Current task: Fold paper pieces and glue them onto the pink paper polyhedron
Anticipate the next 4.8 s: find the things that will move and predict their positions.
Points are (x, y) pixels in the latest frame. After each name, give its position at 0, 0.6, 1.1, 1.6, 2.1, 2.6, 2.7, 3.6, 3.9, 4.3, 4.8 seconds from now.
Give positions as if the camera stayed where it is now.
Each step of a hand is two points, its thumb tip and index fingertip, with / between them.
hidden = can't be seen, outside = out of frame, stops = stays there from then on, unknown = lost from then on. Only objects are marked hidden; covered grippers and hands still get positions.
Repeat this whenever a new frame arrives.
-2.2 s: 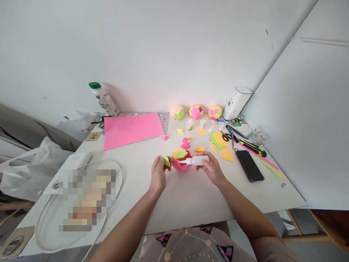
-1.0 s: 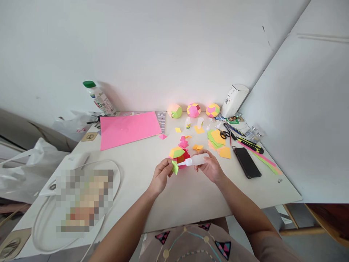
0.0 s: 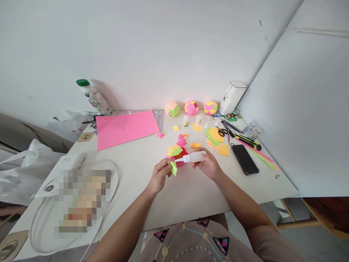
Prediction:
small clear glue bottle: (195, 156) (217, 140) (216, 140) (210, 145) stops
folded green paper piece: (173, 168) (144, 157) (136, 152) (164, 154) (185, 166) (186, 166) (189, 162) (192, 156) (193, 157) (191, 159) (190, 160)
unfinished pink paper polyhedron: (177, 156) (177, 156) (177, 156) (177, 156) (177, 156) (177, 156) (177, 156) (180, 159) (180, 162) (186, 166) (185, 163)
left hand: (171, 165)/(171, 171) (143, 155)/(142, 163) (135, 153)/(132, 157) (161, 157)/(161, 162) (184, 170)/(186, 173) (184, 171)/(188, 171) (173, 166)/(177, 161) (184, 170)/(172, 146) (185, 173)/(177, 148) (187, 176)/(182, 151) (186, 177)/(181, 150)
right hand: (200, 154)/(197, 152) (219, 141)/(214, 138) (214, 142)/(217, 137) (204, 148)/(211, 142) (198, 161)/(195, 160) (190, 168)/(189, 169) (193, 164)/(191, 165) (196, 155)/(192, 155) (196, 156)/(193, 157) (196, 160)/(195, 159) (194, 161)/(193, 161)

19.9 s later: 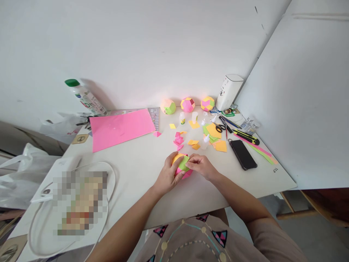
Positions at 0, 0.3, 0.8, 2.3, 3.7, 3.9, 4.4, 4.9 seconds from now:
small clear glue bottle: (206, 142) (206, 142) (206, 142) hidden (205, 141) (199, 136) (187, 145) (186, 148)
folded green paper piece: (184, 165) (184, 165) (182, 160) (182, 170) (177, 170) (176, 167) (174, 166) (176, 169)
unfinished pink paper polyhedron: (183, 167) (183, 167) (184, 165) (183, 172) (184, 175) stops
left hand: (184, 171)/(184, 156) (184, 171)/(184, 156) (178, 165)/(176, 150) (183, 171)/(180, 169) (178, 165)/(179, 169) (176, 163)/(177, 168) (174, 162)/(175, 168) (176, 164)/(178, 169)
right hand: (185, 164)/(187, 167) (185, 164)/(187, 166) (192, 152)/(188, 154) (187, 161)/(182, 158) (199, 145)/(202, 136) (195, 145)/(199, 132) (181, 152)/(187, 143) (178, 156)/(184, 146)

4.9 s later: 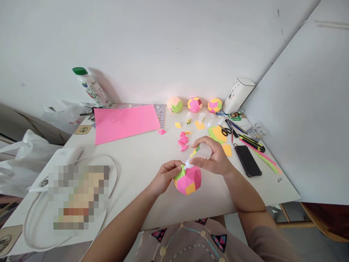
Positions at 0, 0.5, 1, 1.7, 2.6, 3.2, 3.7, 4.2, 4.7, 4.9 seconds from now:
small clear glue bottle: (200, 154) (199, 155) (200, 155) (199, 151) (195, 148) stops
right hand: (189, 160)/(194, 149) (189, 163)/(192, 150) (190, 163)/(193, 150) (190, 152)/(194, 145) (192, 139)/(194, 141) (190, 136)/(191, 142) (193, 134)/(192, 140) (190, 138)/(191, 142) (193, 135)/(194, 140) (191, 138)/(192, 142)

